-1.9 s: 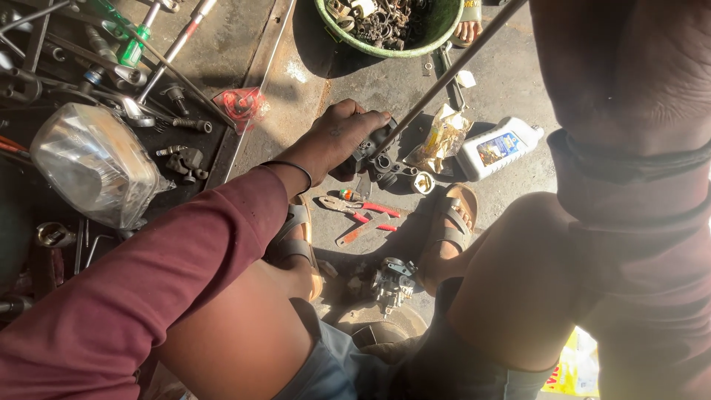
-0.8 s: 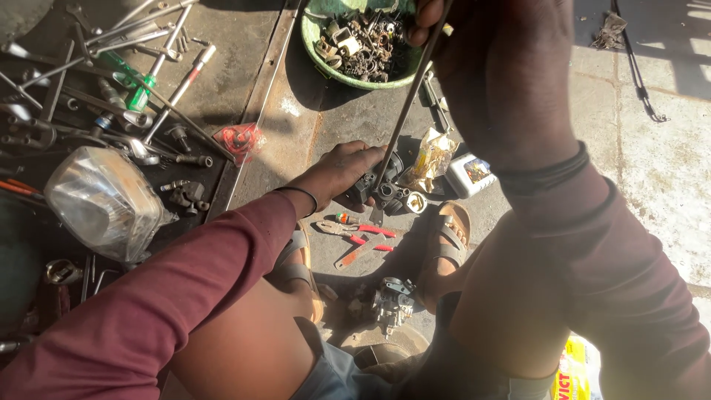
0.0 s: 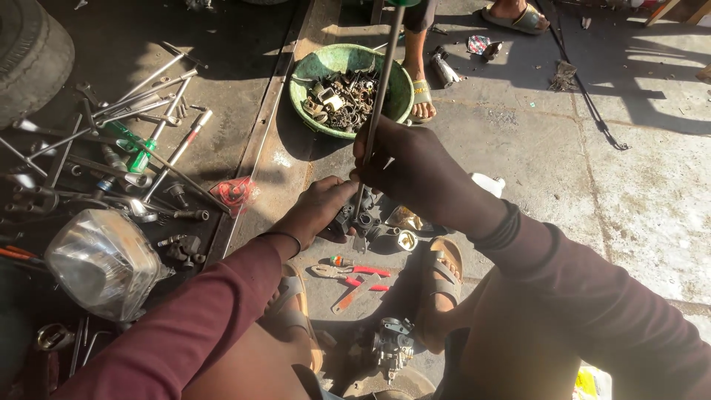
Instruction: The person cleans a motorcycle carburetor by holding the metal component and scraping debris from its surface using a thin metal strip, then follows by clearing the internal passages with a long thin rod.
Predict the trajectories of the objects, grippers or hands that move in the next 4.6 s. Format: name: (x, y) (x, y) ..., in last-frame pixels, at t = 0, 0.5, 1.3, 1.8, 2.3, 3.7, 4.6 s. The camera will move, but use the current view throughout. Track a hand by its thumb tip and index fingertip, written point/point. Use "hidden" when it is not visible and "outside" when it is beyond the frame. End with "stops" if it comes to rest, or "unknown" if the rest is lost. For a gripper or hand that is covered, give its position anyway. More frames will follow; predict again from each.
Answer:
long green-handled screwdriver: (379, 100) (378, 93) (373, 96) (362, 101) (367, 97) (364, 96) (380, 97)
right hand: (356, 172)/(359, 152) (355, 182)/(337, 139) (358, 180)/(339, 139) (348, 181)/(340, 155) (352, 180)/(345, 148) (350, 172)/(339, 148) (357, 168)/(350, 135)

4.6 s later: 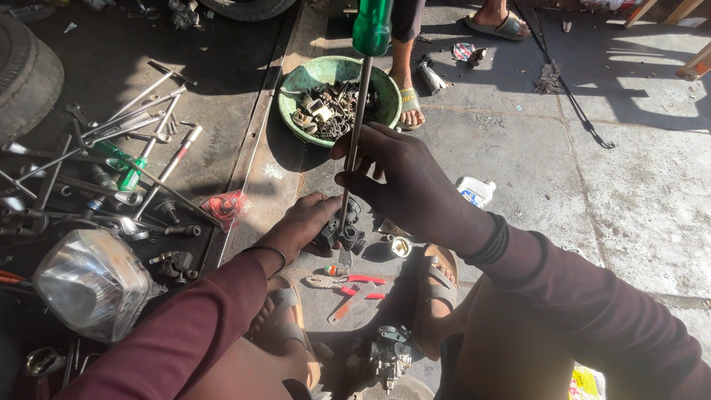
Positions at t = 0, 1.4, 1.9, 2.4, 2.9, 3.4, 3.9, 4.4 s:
black carburetor body: (340, 228) (344, 222) (344, 216) (336, 211) stops
long green-handled screwdriver: (360, 109) (381, 111) (387, 111) stops
left hand: (340, 199)/(342, 212) (351, 187)/(346, 202) (348, 182)/(345, 197) (338, 180)/(336, 195) stops
right hand: (341, 179)/(333, 147) (357, 158)/(357, 125) (374, 143)/(364, 104) (385, 130)/(371, 96) (382, 133)/(370, 100) (380, 128)/(367, 97) (369, 134)/(371, 126) (384, 128)/(373, 103)

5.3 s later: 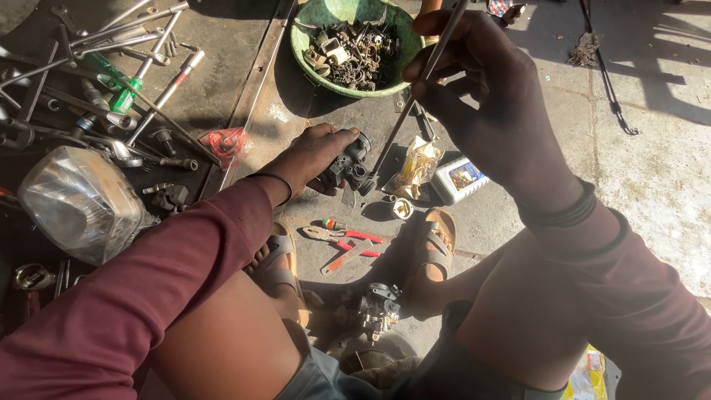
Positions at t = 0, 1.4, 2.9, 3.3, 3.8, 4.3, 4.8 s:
black carburetor body: (349, 166) (345, 165) (343, 164) (346, 167) (344, 167) (335, 168) (334, 170)
long green-handled screwdriver: (439, 47) (435, 50) (418, 44) (419, 50) (407, 46) (418, 42) (407, 49)
left hand: (357, 131)/(352, 148) (356, 130)/(352, 149) (350, 128)/(348, 145) (352, 132)/(349, 149) (352, 129)/(348, 151) (341, 131)/(340, 149) (340, 133)/(337, 151)
right hand: (413, 87)/(420, 37) (401, 102)/(403, 41) (391, 105)/(386, 46) (389, 102)/(386, 74) (384, 102)/(380, 68) (381, 112)/(374, 52) (373, 114)/(366, 82)

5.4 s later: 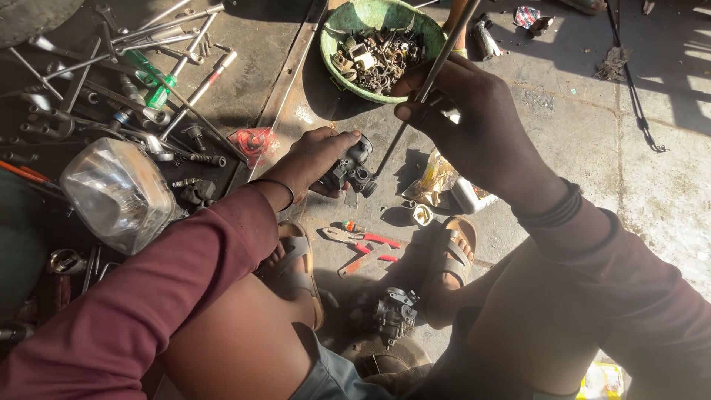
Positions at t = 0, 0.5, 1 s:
right hand: (400, 110)/(398, 86) (400, 103)/(402, 65) (410, 98)/(415, 51)

